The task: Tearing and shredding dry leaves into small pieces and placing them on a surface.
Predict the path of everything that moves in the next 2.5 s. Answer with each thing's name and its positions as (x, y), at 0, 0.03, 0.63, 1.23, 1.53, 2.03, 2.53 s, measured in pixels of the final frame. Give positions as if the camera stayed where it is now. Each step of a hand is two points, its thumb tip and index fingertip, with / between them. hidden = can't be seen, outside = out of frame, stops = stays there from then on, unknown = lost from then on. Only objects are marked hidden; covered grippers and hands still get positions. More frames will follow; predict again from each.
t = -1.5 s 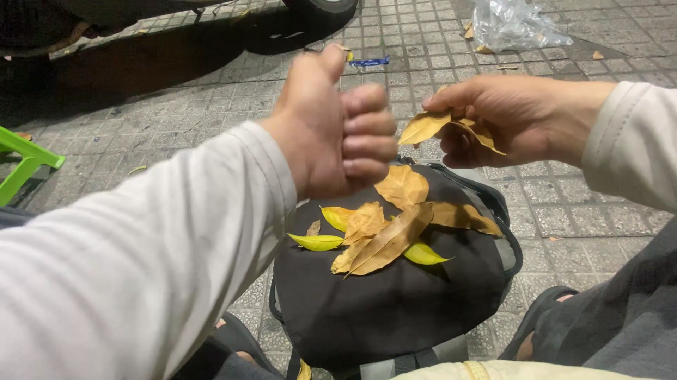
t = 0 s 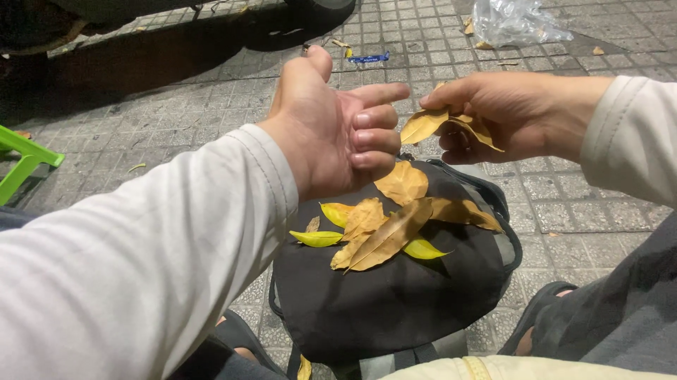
left hand: (312, 44)/(412, 88) (314, 42)/(413, 86) (314, 17)/(392, 58) (337, 13)/(377, 41) (328, 9)/(341, 65) (308, 5)/(408, 44) (309, 17)/(372, 59)

